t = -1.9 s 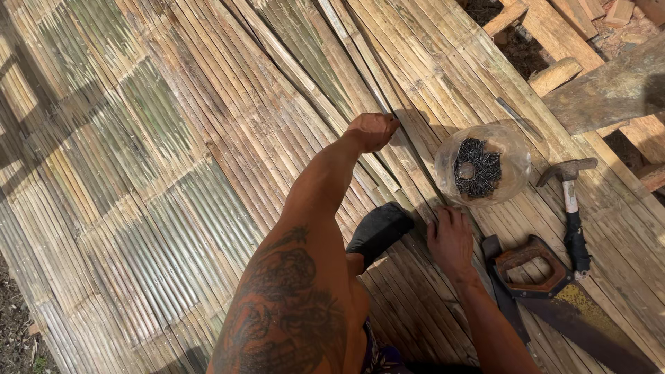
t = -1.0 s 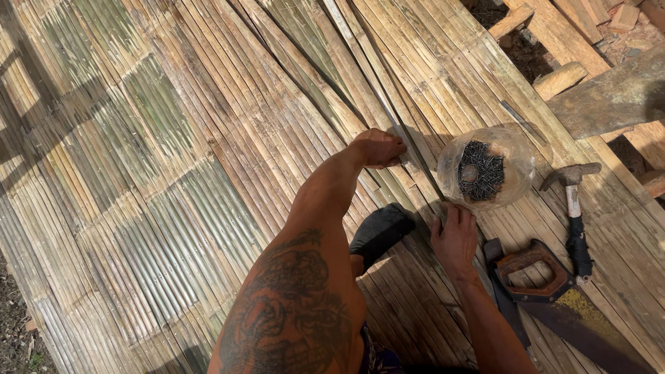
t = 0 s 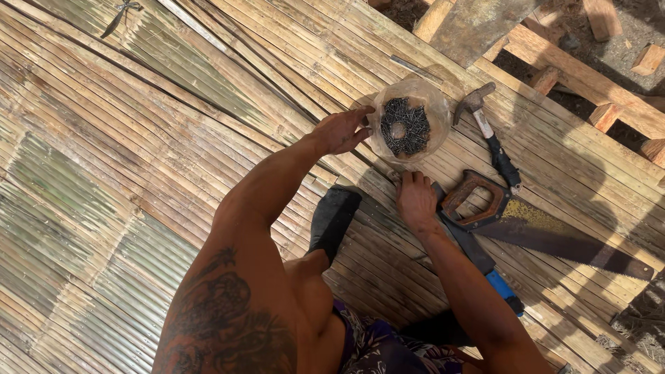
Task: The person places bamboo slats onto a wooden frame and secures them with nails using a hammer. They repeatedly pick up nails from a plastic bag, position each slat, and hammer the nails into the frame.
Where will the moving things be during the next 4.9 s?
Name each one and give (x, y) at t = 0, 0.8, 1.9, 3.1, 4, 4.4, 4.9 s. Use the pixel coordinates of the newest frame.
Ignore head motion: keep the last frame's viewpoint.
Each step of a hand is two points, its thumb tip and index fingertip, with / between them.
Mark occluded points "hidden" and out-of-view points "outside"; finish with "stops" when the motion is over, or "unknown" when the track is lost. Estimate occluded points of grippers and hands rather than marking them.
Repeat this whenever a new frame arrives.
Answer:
hand saw with orange and black handle: (535, 229) (553, 247) (662, 211) outside outside (608, 301) (576, 299)
long thin bamboo slat: (359, 154) (386, 175) (410, 112) (426, 102) (498, 61) (484, 89) (536, 92)
left hand: (372, 131)/(373, 109) (399, 193)/(402, 182) (383, 94)/(385, 82) (493, 174)/(519, 177) (524, 94)/(540, 108) (556, 149)/(614, 165) (616, 187)/(660, 176)
right hand: (400, 182)/(409, 176) (456, 195)/(491, 194) (548, 166)/(568, 170) outside (614, 254)/(637, 250) (569, 300)/(578, 310) (512, 317)/(535, 319)

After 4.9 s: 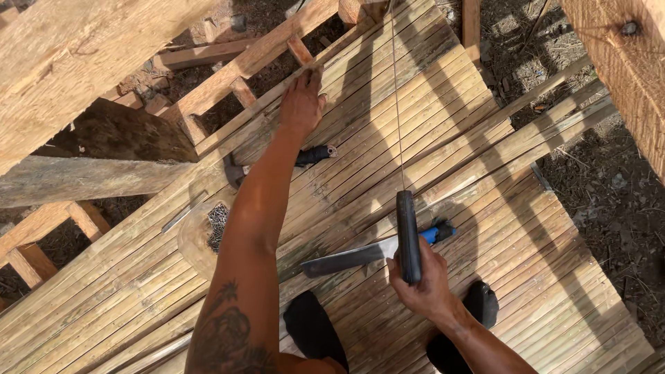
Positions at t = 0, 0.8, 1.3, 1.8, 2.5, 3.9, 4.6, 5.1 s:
hand saw with orange and black handle: (403, 182) (445, 53) (439, 67) (452, 81) (400, 23) (431, 79) (431, 78) (450, 108)
long thin bamboo slat: (213, 156) (222, 144) (220, 149) (218, 151) (216, 146) (224, 161) (224, 151) (213, 166)
left hand: (325, 95)/(320, 64) (367, 40)/(370, 20) (350, 56)/(376, 22) (351, 57)/(378, 24) (367, 51)/(367, 32) (375, 50)/(357, 43) (380, 53)/(364, 45) (352, 63)/(335, 53)
right hand: (391, 265)/(398, 245) (460, 103)/(464, 97) (468, 113)/(472, 114) (487, 134)/(489, 132) (430, 90)/(442, 74) (466, 126)/(460, 117) (459, 132)/(454, 127) (471, 171)/(475, 167)

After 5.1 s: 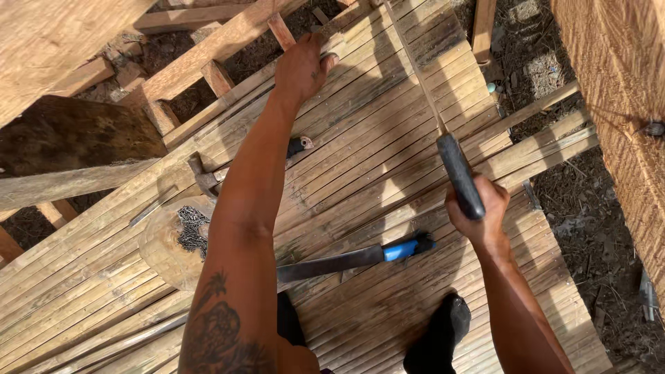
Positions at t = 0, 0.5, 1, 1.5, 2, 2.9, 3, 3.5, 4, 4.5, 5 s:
hand saw with orange and black handle: (436, 119) (408, 173) (408, 173) (408, 173) (431, 140) (268, 181) (267, 182) (248, 199) (201, 219) (191, 234) (190, 236)
long thin bamboo slat: (182, 161) (168, 266) (180, 293) (150, 227) (117, 235) (100, 253) (88, 255) (84, 267) (94, 232) (88, 230) (71, 241)
left hand: (337, 58)/(321, 44) (299, 191)/(294, 170) (275, 243)/(265, 224) (234, 176)/(220, 160) (177, 193)/(182, 186) (168, 224)/(180, 205) (152, 224)/(171, 213) (148, 233)/(167, 224) (154, 197)/(135, 186) (146, 193)/(143, 186) (141, 194)/(135, 190)
right hand: (452, 189)/(457, 183) (354, 194)/(361, 142) (315, 229)/(323, 210) (352, 182)/(358, 192) (438, 196)/(465, 195) (282, 220)/(297, 219) (285, 221)/(299, 220) (273, 237)/(290, 231) (228, 278)/(250, 235) (238, 283)/(251, 252) (249, 284)/(261, 276)

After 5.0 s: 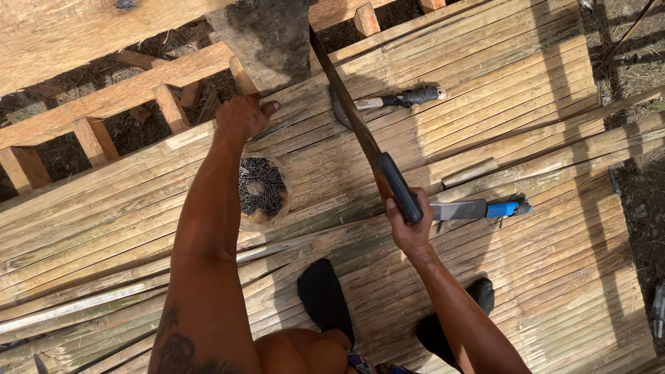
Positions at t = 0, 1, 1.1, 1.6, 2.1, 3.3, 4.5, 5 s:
hand saw with orange and black handle: (364, 135) (357, 137) (351, 114) (360, 126) (369, 137) (339, 81) (350, 104) (517, 145)
left hand: (281, 101)/(260, 101) (295, 96)/(269, 113) (296, 97)/(272, 116) (298, 97)/(272, 112) (300, 93)/(276, 110) (299, 96)/(273, 119) (299, 96)/(279, 108) (288, 140)/(270, 139)
right hand: (391, 200)/(400, 196) (373, 185)/(375, 180) (371, 182)/(373, 183) (377, 175)/(376, 167) (385, 182)/(385, 174) (363, 147)/(365, 146) (366, 155)/(366, 156) (410, 176)/(443, 169)

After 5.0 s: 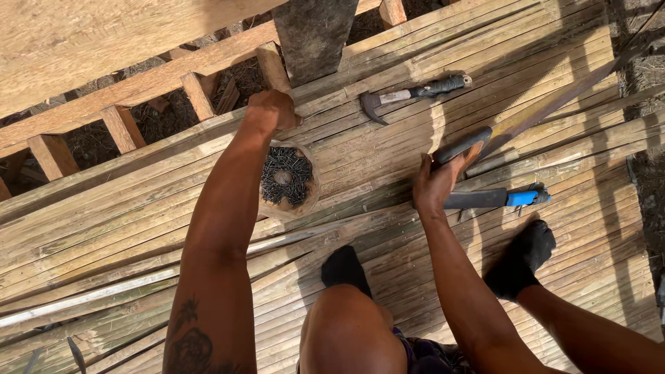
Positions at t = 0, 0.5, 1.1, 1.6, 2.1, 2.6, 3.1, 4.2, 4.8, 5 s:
hand saw with orange and black handle: (525, 125) (504, 135) stops
claw hammer with black-wrapped handle: (412, 93) (412, 93) (412, 93) (412, 93) (412, 93) (412, 93) (482, 101) (515, 91) outside outside
long thin bamboo slat: (218, 127) (216, 153) (212, 214) (239, 297) (243, 278) (243, 278) hidden hidden hidden hidden
short cut piece of bamboo slat: hidden (433, 58) (460, 58) (453, 85) (432, 89) (452, 47) (440, 32) hidden hidden hidden
left hand: (303, 121)/(284, 121) (317, 129)/(293, 121) (304, 158)/(269, 148) (323, 224)/(313, 217) (297, 178)/(291, 175) (294, 187)/(290, 189) (423, 57)/(431, 41) (384, 27)/(396, 5) (421, 24)/(416, 13) (419, 24)/(413, 12)
right hand: (422, 155)/(454, 147) (412, 63)/(402, 72) (407, 112)/(416, 97) (406, 108)/(413, 104) (406, 111)/(407, 116) (405, 77)/(407, 80) (473, 105)/(475, 92) (509, 96)/(515, 94) outside/(570, 0) outside/(567, 1)

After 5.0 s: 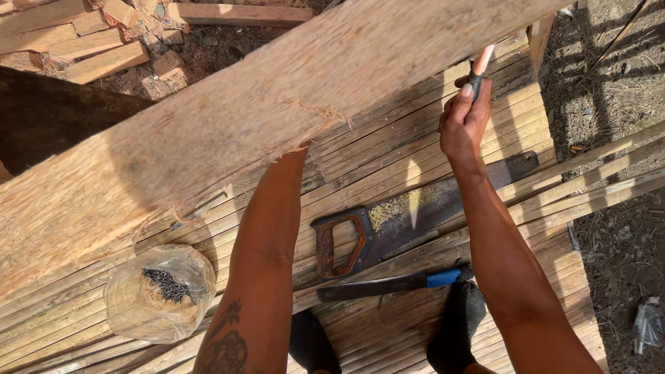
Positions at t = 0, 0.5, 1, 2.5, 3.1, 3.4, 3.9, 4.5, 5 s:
claw hammer with black-wrapped handle: (476, 77) (454, 73) hidden (489, 63) (421, 85) (311, 178) (279, 205) (342, 172) (417, 120)
short cut piece of bamboo slat: hidden hidden hidden hidden (319, 71) (322, 68) (322, 68) (322, 68) (347, 65)
left hand: (313, 89)/(307, 74) (305, 94)/(295, 78) (371, 68)/(359, 50) (356, 115)/(333, 80) (340, 126)/(321, 84) (210, 199)/(211, 194) (197, 245)/(193, 236) (292, 157)/(294, 144) (360, 49)/(354, 44)
right hand: (461, 69)/(452, 75) (449, 86)/(447, 97) (458, 110)/(459, 101) (468, 64)/(469, 66) (420, 93)/(424, 105) (330, 175)/(336, 174) (311, 193)/(320, 186) (353, 167)/(359, 172) (424, 145)/(425, 139)

